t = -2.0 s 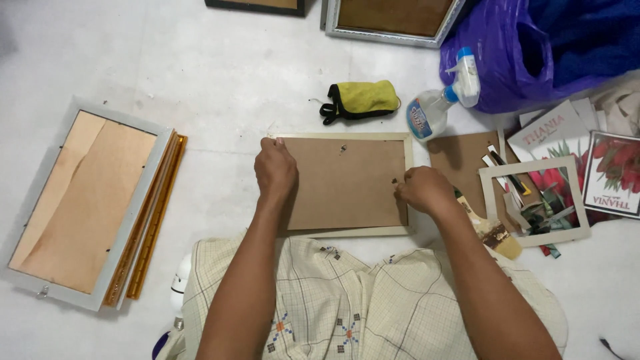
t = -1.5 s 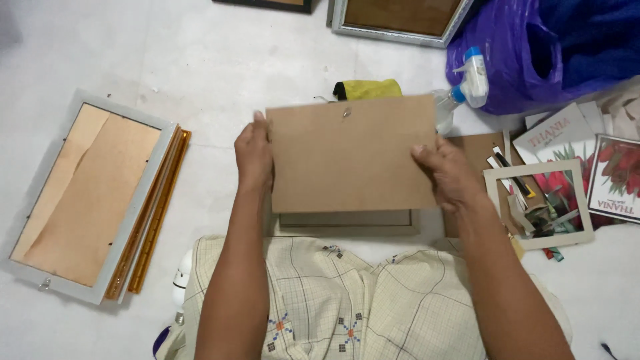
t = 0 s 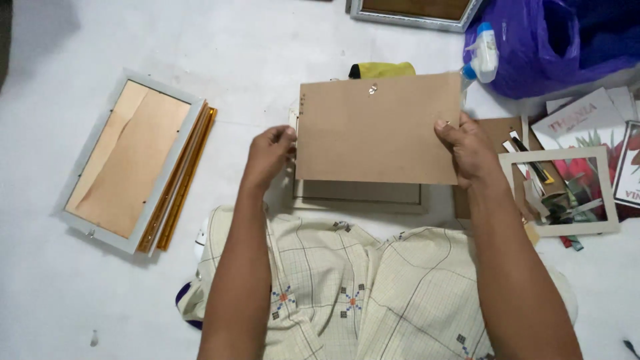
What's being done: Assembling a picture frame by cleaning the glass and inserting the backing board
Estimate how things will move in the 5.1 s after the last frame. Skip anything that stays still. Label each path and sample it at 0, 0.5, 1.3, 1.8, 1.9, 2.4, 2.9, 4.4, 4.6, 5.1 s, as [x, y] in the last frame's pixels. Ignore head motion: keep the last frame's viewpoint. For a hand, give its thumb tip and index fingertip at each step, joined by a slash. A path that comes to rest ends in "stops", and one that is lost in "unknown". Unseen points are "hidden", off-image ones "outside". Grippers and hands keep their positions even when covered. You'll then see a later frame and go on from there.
brown backing board with metal hangers: [378, 130] [368, 140] [366, 152] [364, 151] [363, 151] [362, 154] [362, 156] [357, 164] stops
left hand: [295, 131]/[293, 132] [302, 148]/[299, 135] [301, 164]/[299, 156] [301, 167]/[301, 160] [303, 169]/[299, 162] [307, 170]/[288, 154] [297, 150]/[299, 144] [322, 158]/[294, 117] [322, 160]/[297, 118] [324, 157]/[300, 119]
right hand: [440, 125]/[442, 113] [418, 142]/[429, 142] [429, 157]/[433, 143] [426, 162]/[427, 154] [426, 160]/[428, 153] [425, 164]/[425, 155] [412, 166]/[429, 153] [413, 163]/[421, 128] [416, 162]/[421, 129] [418, 161]/[421, 129]

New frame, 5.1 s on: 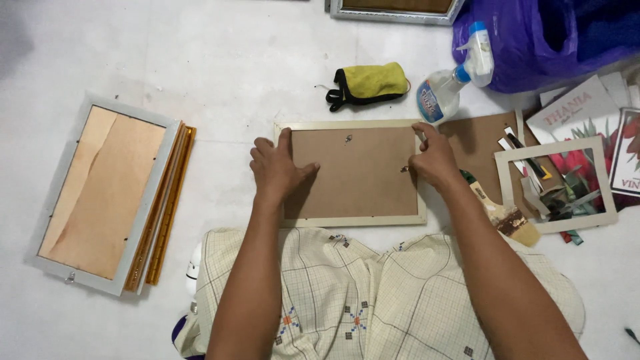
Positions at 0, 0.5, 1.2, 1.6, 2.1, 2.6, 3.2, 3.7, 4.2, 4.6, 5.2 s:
left hand: [316, 168]/[287, 129] [365, 174]/[355, 126] [363, 176]/[361, 127] [363, 176]/[361, 128] [364, 177]/[362, 129] [364, 178]/[360, 131] [365, 182]/[359, 136] [356, 179]/[341, 130] stops
right hand: [413, 163]/[414, 129] [415, 151]/[413, 135] [393, 127]/[398, 123] [399, 125]/[400, 121] [398, 128]/[398, 124] [407, 157]/[407, 142] [389, 181]/[397, 147] [402, 167]/[416, 138] [416, 168]/[418, 139] stops

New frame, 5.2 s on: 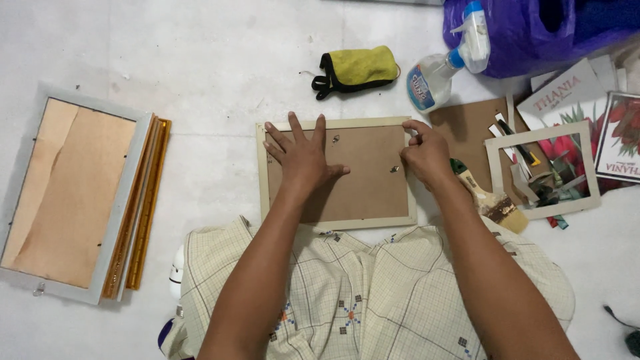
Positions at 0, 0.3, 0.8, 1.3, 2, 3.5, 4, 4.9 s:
brown backing board with metal hangers: [337, 173] [336, 174] [335, 174] [336, 175] [337, 174] [336, 173] [336, 162] [342, 150]
large cream picture frame: [337, 174] [337, 174] [337, 174] [337, 174] [337, 174] [336, 173] [336, 166] [344, 158]
left hand: [348, 171]/[322, 117] [350, 169]/[340, 121] [353, 177]/[342, 127] [353, 179]/[346, 128] [354, 176]/[346, 128] [275, 144]/[253, 135] [278, 151]/[252, 143] [286, 167]/[265, 164]
right hand: [404, 156]/[405, 128] [407, 151]/[404, 127] [409, 140]/[414, 128] [407, 144]/[415, 138] [407, 146]/[414, 138] [389, 151]/[391, 135] [383, 155]/[392, 128] [412, 173]/[413, 165]

